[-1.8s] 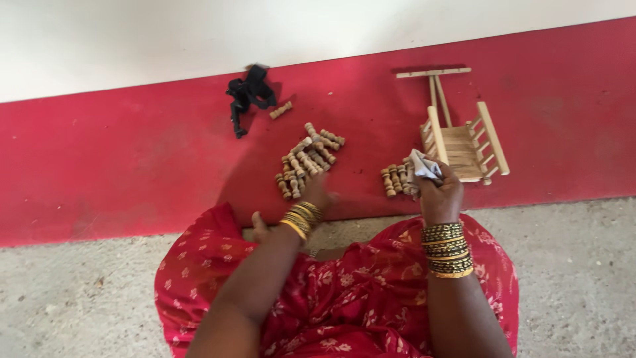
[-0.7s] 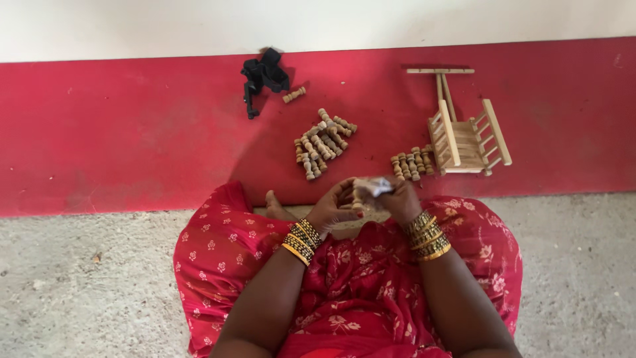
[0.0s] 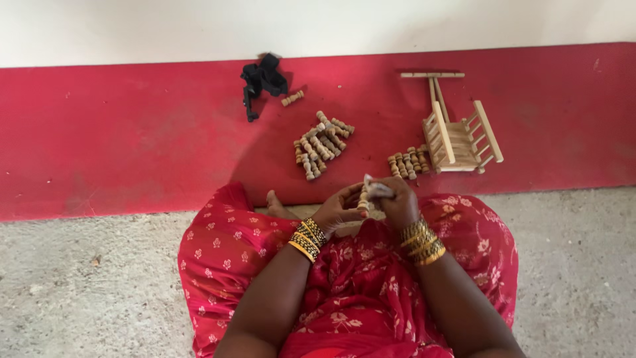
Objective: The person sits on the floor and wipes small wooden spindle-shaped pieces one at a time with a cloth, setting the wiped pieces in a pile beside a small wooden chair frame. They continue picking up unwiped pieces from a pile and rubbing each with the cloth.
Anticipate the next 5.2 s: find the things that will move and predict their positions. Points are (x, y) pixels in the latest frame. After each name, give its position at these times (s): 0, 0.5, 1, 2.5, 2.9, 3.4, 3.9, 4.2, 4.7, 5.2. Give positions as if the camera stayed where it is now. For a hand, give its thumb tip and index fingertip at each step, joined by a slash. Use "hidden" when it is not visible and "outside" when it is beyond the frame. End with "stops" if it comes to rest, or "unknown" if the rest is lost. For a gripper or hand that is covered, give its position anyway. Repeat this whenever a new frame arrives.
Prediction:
grey-white wiping cloth: (377, 190) (372, 205) (373, 202) (355, 208) (375, 196) (375, 194) (443, 161) stops
brown wooden spindle: (364, 197) (357, 190) (361, 197) (344, 195) (356, 188) hidden hidden hidden (405, 199) (385, 167)
left hand: (365, 213)/(366, 183) (362, 212)/(358, 180) (366, 227)/(366, 189) (334, 182)/(342, 183) (361, 195)/(363, 183) (360, 201)/(364, 193) (387, 218)/(394, 200) (390, 221)/(391, 219) (388, 204)/(382, 206) (388, 183)/(373, 177)
right hand: (374, 189)/(373, 187) (367, 207)/(362, 203) (373, 201)/(369, 195) (356, 211)/(349, 204) (378, 196)/(370, 187) (380, 193)/(371, 197) (437, 167)/(441, 147) (436, 161)/(442, 144) stops

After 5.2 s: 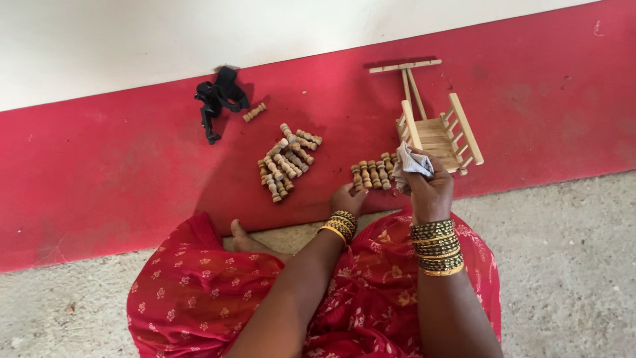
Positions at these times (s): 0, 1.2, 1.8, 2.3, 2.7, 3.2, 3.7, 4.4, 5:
grey-white wiping cloth: (411, 164) (399, 164) (402, 166) (403, 167) (403, 166) (390, 165) (334, 206) (333, 208) (342, 203)
pale wooden spindle: (273, 189) (268, 186) hidden hidden hidden outside (301, 222) stops
left hand: (369, 188)/(353, 182) (293, 190)/(267, 174) outside unknown
right hand: (407, 165)/(411, 148) (393, 166)/(394, 152) (396, 168)/(400, 158) (398, 170)/(399, 158) (399, 171)/(404, 160) (388, 176)/(387, 160) (334, 213)/(331, 199) (339, 213)/(334, 198) (349, 205)/(340, 195)

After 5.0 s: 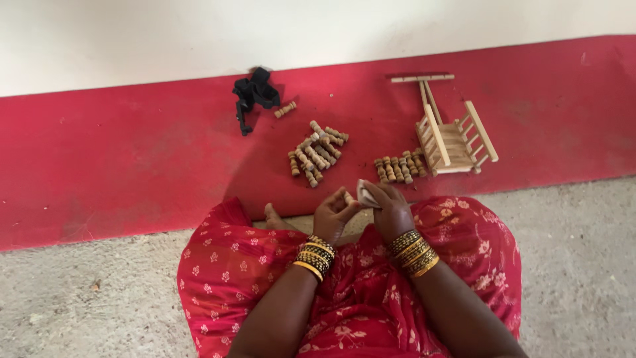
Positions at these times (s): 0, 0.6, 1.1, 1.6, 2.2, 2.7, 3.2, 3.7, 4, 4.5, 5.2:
grey-white wiping cloth: (367, 196) (365, 208) (424, 160) (416, 159) (413, 163) (413, 164) (408, 163) (364, 186) (354, 194) (359, 190) (363, 195)
pale wooden spindle: (349, 199) (357, 204) (363, 198) (375, 176) stops
tan wooden spindle: (310, 177) (310, 177) (310, 177) (310, 177) (310, 177) (314, 174) (312, 173) (355, 193) (353, 193) (351, 193) (357, 195)
left hand: (355, 201)/(346, 186) (374, 235)/(352, 183) (369, 216)/(351, 187) (368, 194)/(363, 165) (306, 182)/(295, 169) (319, 187)/(300, 162) (333, 183)/(308, 171) (345, 182)/(360, 189) (343, 178)/(357, 190) (345, 177)/(355, 191) (359, 186)/(364, 183)
right hand: (374, 198)/(365, 188) (361, 204)/(357, 202) (422, 167)/(422, 148) (412, 166)/(413, 147) (409, 168)/(410, 151) (411, 170)/(409, 153) (404, 169)/(402, 159) (371, 192)/(364, 181) (362, 203)/(355, 182) (370, 195)/(362, 180) (369, 194)/(361, 184)

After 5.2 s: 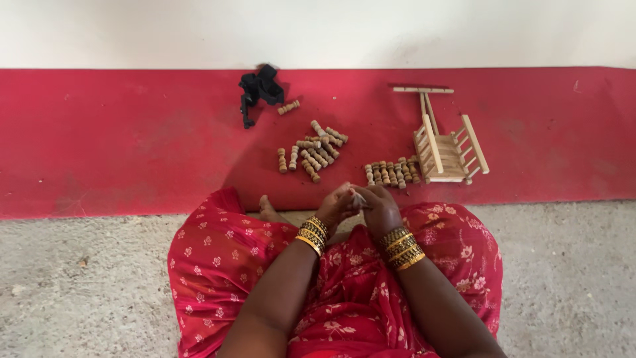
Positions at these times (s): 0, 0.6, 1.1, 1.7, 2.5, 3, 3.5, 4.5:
grey-white wiping cloth: (358, 198) (371, 195) (437, 172) (433, 168) (428, 171) (422, 173) (397, 176) (353, 196)
tan wooden spindle: (353, 197) (358, 200) (356, 191) (398, 179) (393, 176) stops
orange-brown wooden spindle: (282, 160) (282, 160) (282, 160) (282, 160) (282, 160) (276, 159) (323, 172) (345, 195)
left hand: (355, 189)/(359, 187) (357, 203)/(355, 189) (356, 191)/(356, 182) (396, 190)/(391, 169) (288, 174)/(271, 143) (288, 177)/(277, 154) (325, 164)/(326, 169) (346, 187)/(355, 196)
right hand: (364, 197)/(356, 187) (372, 197)/(369, 194) (430, 169)/(428, 165) (429, 168)/(428, 161) (423, 171)/(422, 169) (419, 174)/(417, 172) (393, 178)/(390, 173) (363, 200)/(357, 184)

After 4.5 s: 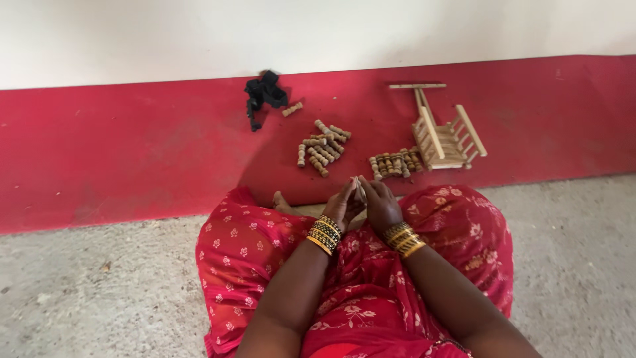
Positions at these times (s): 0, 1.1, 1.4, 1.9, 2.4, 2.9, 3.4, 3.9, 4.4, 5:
grey-white wiping cloth: (360, 188) (366, 186) (374, 186) (356, 193) (346, 201) (349, 188) (389, 166) (386, 172) (369, 179) (365, 189)
orange-brown wooden spindle: (354, 185) (356, 184) (356, 187) (338, 188) (322, 189) (368, 174) (374, 171) (382, 168) (390, 165) (390, 165)
brown wooden spindle: (319, 166) (319, 166) (319, 166) (319, 166) (319, 166) (319, 166) (319, 166) (319, 173) (361, 173) (355, 182)
left hand: (353, 179)/(361, 188) (355, 179)/(362, 182) (357, 193)/(362, 180) (337, 185)/(346, 188) (328, 188)/(334, 189) (363, 189)/(364, 187) (326, 181)/(318, 163) (321, 187)/(302, 163) (344, 179)/(354, 184) (369, 201)/(342, 167)
right hand: (369, 191)/(363, 176) (375, 191)/(368, 173) (381, 192)/(374, 173) (364, 200)/(362, 192) (355, 203)/(353, 196) (355, 197)/(353, 178) (382, 166)/(386, 157) (381, 175)/(382, 166) (370, 182)/(370, 171) (374, 190)/(363, 181)

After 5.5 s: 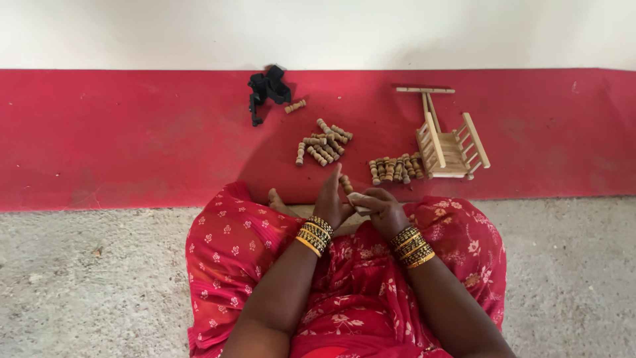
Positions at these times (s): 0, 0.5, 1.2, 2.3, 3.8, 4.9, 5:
grey-white wiping cloth: (361, 203) (361, 202) (358, 194) (428, 164) (382, 174) (366, 193) (352, 199)
brown wooden spindle: (347, 186) (353, 186) (352, 196) (377, 178) hidden (383, 170) (383, 170)
whitish wooden spindle: (300, 153) (300, 153) (300, 153) (300, 153) (331, 169) (351, 201) (356, 192)
left hand: (362, 202)/(339, 163) (370, 209)/(345, 165) (343, 183)/(355, 202) (373, 183)/(372, 187) (328, 158)/(335, 164) (332, 175)/(362, 189) (332, 177)/(361, 189)
right hand: (366, 203)/(353, 197) (366, 202)/(355, 200) (374, 200)/(362, 191) (426, 166)/(429, 158) (380, 177)/(378, 169) (358, 197)/(350, 199) (362, 202)/(355, 193)

